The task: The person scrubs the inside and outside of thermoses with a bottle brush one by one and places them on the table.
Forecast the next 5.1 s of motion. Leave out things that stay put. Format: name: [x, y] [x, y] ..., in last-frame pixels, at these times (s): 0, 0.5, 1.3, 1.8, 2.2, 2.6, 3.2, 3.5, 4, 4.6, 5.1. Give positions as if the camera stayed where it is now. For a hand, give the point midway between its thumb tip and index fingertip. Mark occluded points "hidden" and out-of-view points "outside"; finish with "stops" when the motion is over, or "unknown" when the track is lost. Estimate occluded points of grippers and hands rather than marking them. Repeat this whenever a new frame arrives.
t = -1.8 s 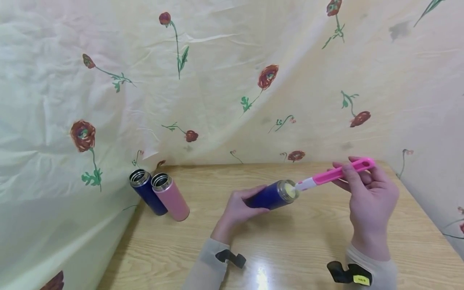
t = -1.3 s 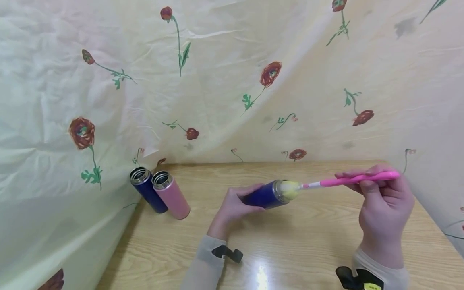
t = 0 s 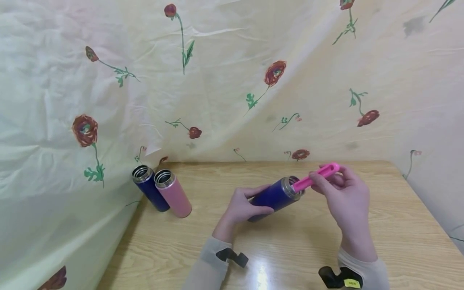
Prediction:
dark blue thermos: [275, 198] [273, 197] [269, 195] [266, 190] [270, 192] [270, 193] [271, 198] [268, 195] [268, 192] [264, 194] [257, 190]
pink bottle brush with yellow sponge head: [300, 185] [312, 183] [334, 184] [326, 182] [301, 185] [296, 186] [300, 187] [317, 184] [322, 182] [330, 183] [340, 183]
left hand: [280, 197] [278, 197] [274, 197] [270, 194] [273, 197] [273, 196] [275, 199] [272, 196] [273, 195] [271, 196] [264, 193]
right hand: [322, 171] [344, 167] [381, 169] [368, 170] [330, 176] [314, 181] [328, 175] [355, 169] [362, 171] [374, 170] [391, 171]

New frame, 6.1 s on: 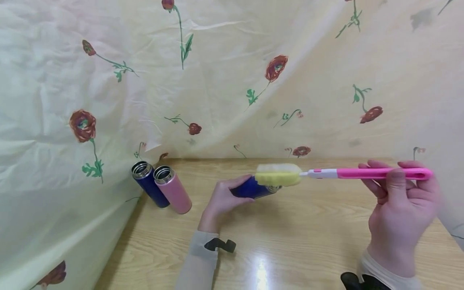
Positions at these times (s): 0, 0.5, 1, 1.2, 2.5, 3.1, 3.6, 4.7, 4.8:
pink bottle brush with yellow sponge head: [341, 173] [339, 173] [342, 173] [346, 173] [352, 175] [349, 179] [350, 186] [345, 177] [346, 174]
right hand: [407, 165] [396, 167] [399, 167] [403, 168] [407, 168] [397, 169] [401, 171] [404, 169] [404, 169]

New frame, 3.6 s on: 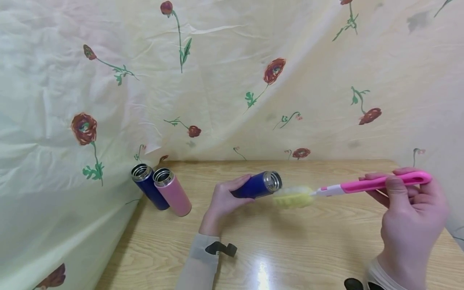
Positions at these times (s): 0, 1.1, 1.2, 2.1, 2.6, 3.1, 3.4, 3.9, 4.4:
pink bottle brush with yellow sponge head: [347, 188] [343, 178] [343, 175] [323, 166] [313, 167] [314, 169] [320, 167] [317, 169] [314, 173]
right hand: [398, 173] [401, 171] [401, 170] [373, 171] [360, 173] [364, 172] [369, 172] [364, 171] [362, 171]

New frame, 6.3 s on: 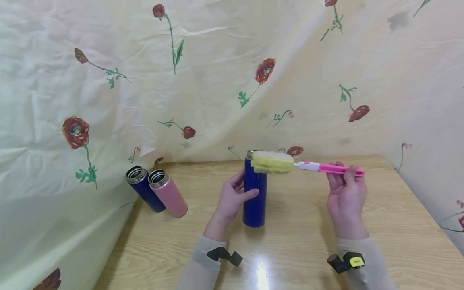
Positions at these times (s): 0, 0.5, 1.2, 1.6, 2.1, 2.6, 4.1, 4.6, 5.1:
dark blue thermos: [255, 189] [256, 189] [247, 179] [254, 185] [253, 187] [253, 187] [252, 191] [250, 188] [256, 194]
pink bottle brush with yellow sponge head: [310, 166] [310, 169] [291, 193] [308, 169] [309, 166] [301, 182] [305, 172] [292, 204] [310, 169]
left hand: [262, 178] [259, 176] [248, 169] [254, 172] [259, 174] [257, 175] [257, 178] [253, 173] [260, 178]
right hand: [359, 167] [357, 166] [328, 169] [352, 166] [359, 168] [342, 168] [347, 168] [324, 174] [353, 168]

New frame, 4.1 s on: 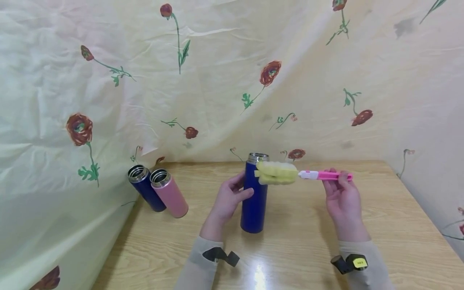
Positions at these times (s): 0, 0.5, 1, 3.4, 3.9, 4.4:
pink bottle brush with yellow sponge head: [307, 175] [294, 207] [313, 173] [309, 174] [303, 183] [300, 191]
right hand: [350, 172] [327, 177] [356, 172] [353, 170] [344, 172] [340, 171]

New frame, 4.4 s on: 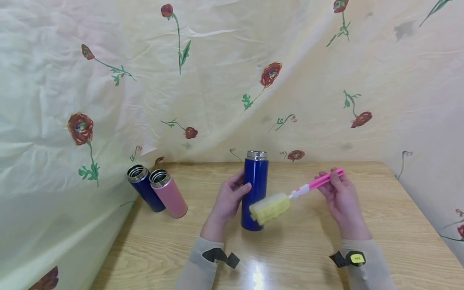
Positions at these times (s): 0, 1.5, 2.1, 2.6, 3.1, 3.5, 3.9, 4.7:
dark blue thermos: [254, 190] [252, 186] [260, 194] [261, 194] [254, 189] [247, 180] [244, 174] [240, 173]
pink bottle brush with yellow sponge head: [299, 192] [310, 189] [312, 187] [320, 172] [310, 183] [303, 197] [293, 204] [289, 202]
left hand: [258, 176] [255, 175] [263, 183] [266, 183] [260, 177] [251, 170] [248, 163] [243, 162]
right hand: [340, 172] [351, 171] [355, 170] [371, 172] [351, 173] [341, 176] [335, 188] [331, 188]

